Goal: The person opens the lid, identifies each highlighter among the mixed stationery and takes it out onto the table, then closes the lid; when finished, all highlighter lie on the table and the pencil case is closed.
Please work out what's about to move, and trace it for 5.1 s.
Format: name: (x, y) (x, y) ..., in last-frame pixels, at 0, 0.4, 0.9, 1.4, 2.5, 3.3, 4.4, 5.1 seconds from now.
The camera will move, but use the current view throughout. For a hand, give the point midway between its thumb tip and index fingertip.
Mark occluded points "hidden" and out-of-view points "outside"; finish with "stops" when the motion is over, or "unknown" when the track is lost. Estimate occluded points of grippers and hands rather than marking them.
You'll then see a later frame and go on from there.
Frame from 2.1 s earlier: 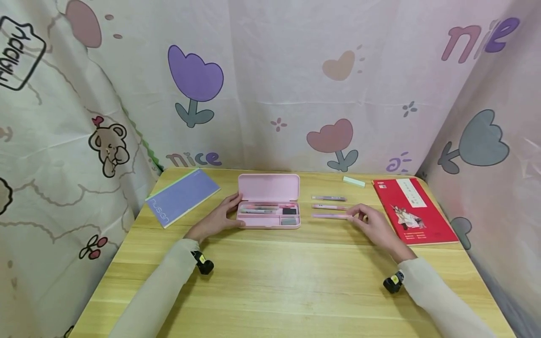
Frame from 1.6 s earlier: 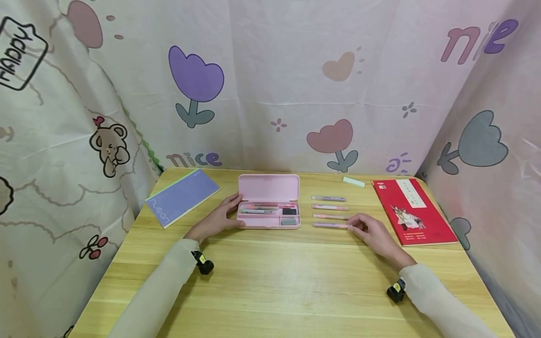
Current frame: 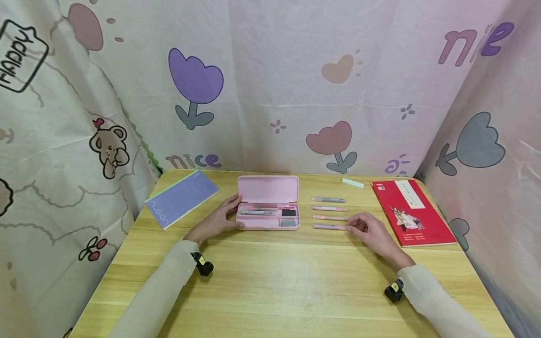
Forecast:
green and white highlighter: (257, 212) (257, 212) (257, 212) (257, 212) (261, 213) (312, 203) (332, 237) (334, 237)
right hand: (345, 227) (339, 211) (303, 205) (272, 211) (266, 214) (325, 207) (344, 240) (344, 240)

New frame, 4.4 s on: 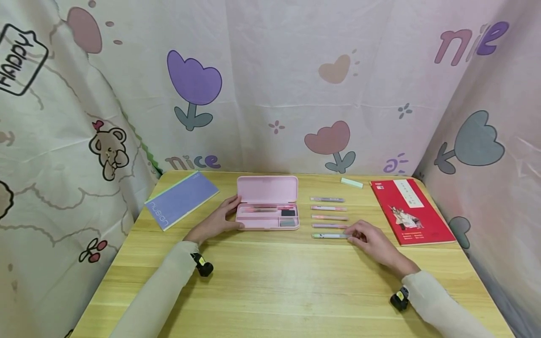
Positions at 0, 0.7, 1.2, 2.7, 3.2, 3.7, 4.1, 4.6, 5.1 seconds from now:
peach-orange highlighter: (261, 208) (261, 208) (261, 208) (262, 210) (260, 212) (261, 212) (274, 202) (311, 214) (331, 239)
right hand: (343, 239) (343, 239) (340, 227) (266, 215) (265, 217) (266, 214) (280, 205) (321, 217) (343, 241)

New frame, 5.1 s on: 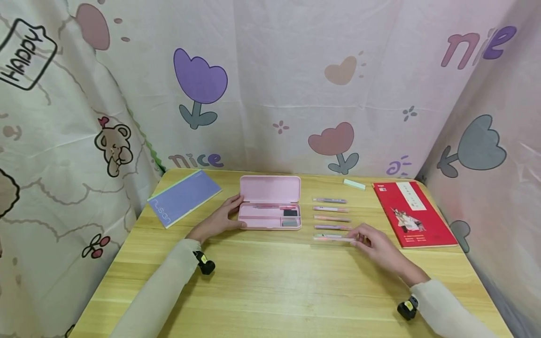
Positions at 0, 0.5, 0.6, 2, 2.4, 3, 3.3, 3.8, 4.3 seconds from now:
peach-orange highlighter: (335, 239) (334, 249) (334, 248) (329, 249) stops
right hand: (346, 242) (346, 252) (346, 253) (345, 237) (325, 212) (293, 192) (292, 191) (289, 194) (283, 211)

